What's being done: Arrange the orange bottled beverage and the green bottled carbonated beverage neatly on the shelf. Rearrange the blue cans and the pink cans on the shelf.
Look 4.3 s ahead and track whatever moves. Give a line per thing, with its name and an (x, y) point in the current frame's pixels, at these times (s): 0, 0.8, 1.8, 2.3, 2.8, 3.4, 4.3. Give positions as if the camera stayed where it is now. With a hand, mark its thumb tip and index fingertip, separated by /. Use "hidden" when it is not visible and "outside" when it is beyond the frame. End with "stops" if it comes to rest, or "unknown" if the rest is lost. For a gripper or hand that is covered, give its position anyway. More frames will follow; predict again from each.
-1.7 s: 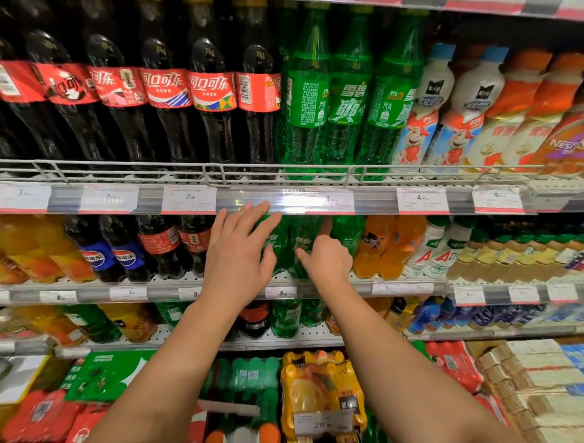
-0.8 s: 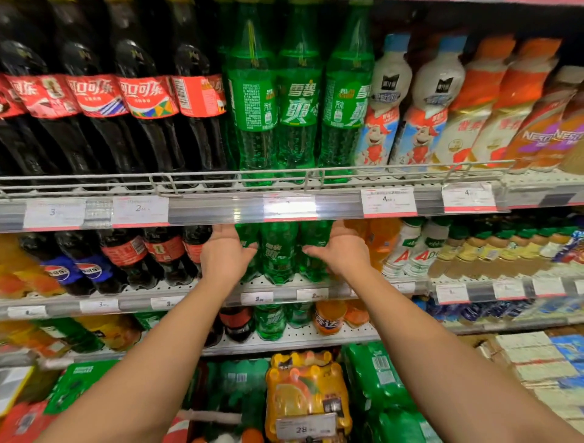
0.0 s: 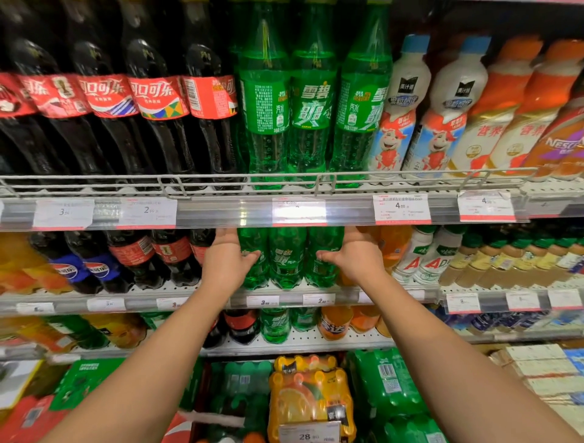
left hand: (259, 253)/(233, 231) (271, 262)/(263, 222) (196, 396)/(203, 353) outside/(29, 436) (375, 119)/(401, 27) (448, 63)/outside (444, 55)/outside
right hand: (315, 253)/(343, 238) (357, 253)/(355, 225) (257, 387)/(257, 339) outside/(182, 402) (552, 140)/(525, 85) outside outside

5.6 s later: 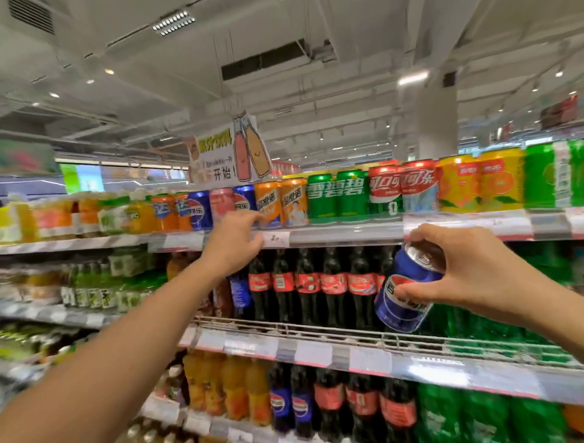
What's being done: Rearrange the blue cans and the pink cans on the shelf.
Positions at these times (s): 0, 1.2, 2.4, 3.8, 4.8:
blue Pepsi can: (410, 287) (290, 267) (210, 195) (224, 211) (224, 211)
pink peach drink can: (222, 204) (219, 205) (209, 275) (253, 266) (312, 223)
left hand: (259, 236)/(263, 220) (236, 214)/(213, 180) (223, 263)/(222, 235) (260, 242)/(258, 222) (251, 205)/(258, 182)
right hand: (399, 296)/(409, 257) (271, 272)/(283, 241) (197, 194)/(207, 167) (252, 265)/(259, 228) (302, 230)/(306, 218)

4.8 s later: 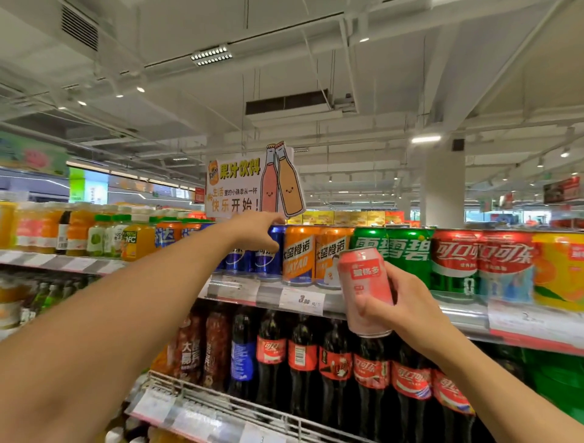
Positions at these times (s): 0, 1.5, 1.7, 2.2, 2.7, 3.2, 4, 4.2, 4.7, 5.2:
pink peach drink can: (366, 292) (497, 342) outside outside outside outside outside stops
left hand: (276, 249)/(286, 221) (458, 340)/(460, 291) outside/(582, 342) outside outside outside outside outside outside outside
right hand: (355, 302)/(354, 282) (511, 370)/(502, 316) outside outside outside outside outside outside outside outside

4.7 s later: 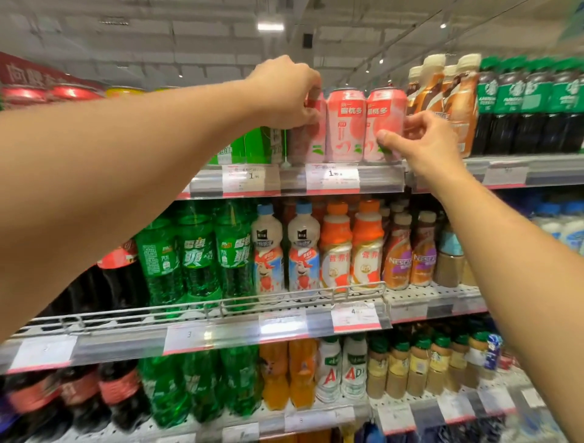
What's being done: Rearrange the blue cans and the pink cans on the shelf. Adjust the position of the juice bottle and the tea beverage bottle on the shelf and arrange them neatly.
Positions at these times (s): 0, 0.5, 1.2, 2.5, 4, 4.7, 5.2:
pink peach drink can: (308, 130) (300, 113) (300, 113) hidden hidden hidden hidden
pink peach drink can: (385, 125) (373, 152) (373, 152) hidden hidden hidden hidden
left hand: (319, 113)/(310, 98) (330, 173)/(334, 133) outside/(180, 402) unknown
right hand: (375, 133)/(398, 124) (391, 162)/(418, 136) (261, 435)/(263, 396) unknown

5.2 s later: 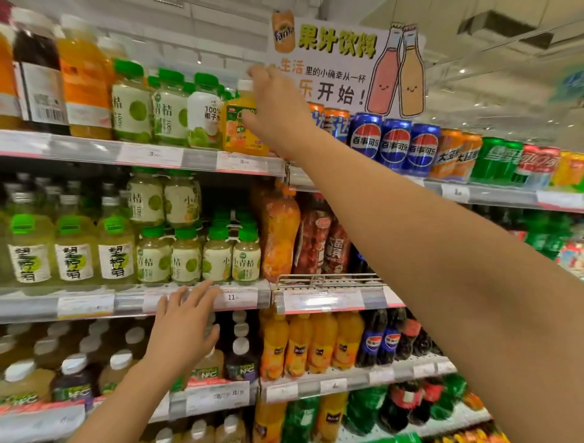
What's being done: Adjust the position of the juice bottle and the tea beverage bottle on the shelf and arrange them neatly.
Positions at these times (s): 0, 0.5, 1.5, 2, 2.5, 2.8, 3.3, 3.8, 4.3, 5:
orange NFC juice bottle: (245, 122) (245, 124) (286, 250) (251, 397) (125, 407) (89, 406) (27, 399) outside outside outside
left hand: (215, 336)/(214, 296) (214, 340)/(214, 300) (220, 380)/(206, 346) outside outside outside outside outside outside outside
right hand: (249, 110)/(251, 77) (235, 113)/(255, 79) (273, 262)/(301, 220) (236, 422)/(258, 363) (91, 434)/(119, 383) (47, 430)/(86, 377) outside/(34, 374) outside outside outside

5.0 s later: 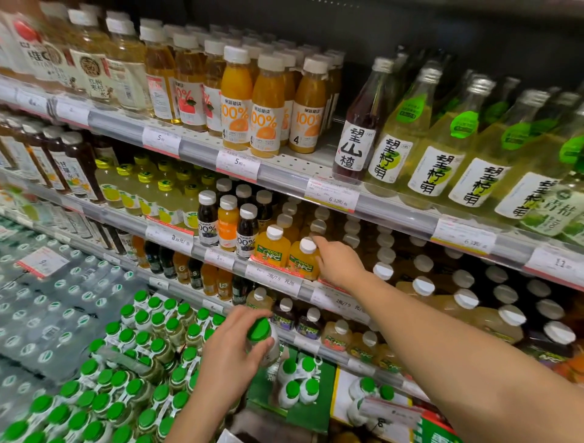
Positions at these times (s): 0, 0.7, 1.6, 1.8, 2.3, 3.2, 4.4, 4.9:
white coconut water bottle with green cap: (264, 339) (277, 369) (346, 336) (432, 347) outside outside outside outside
left hand: (273, 342)/(273, 316) (289, 374)/(286, 342) (363, 336)/(358, 297) (464, 346)/(449, 296) outside outside outside outside
right hand: (320, 256)/(314, 236) (301, 251)/(312, 245) (364, 358)/(351, 318) (425, 381)/(422, 316) outside outside outside outside

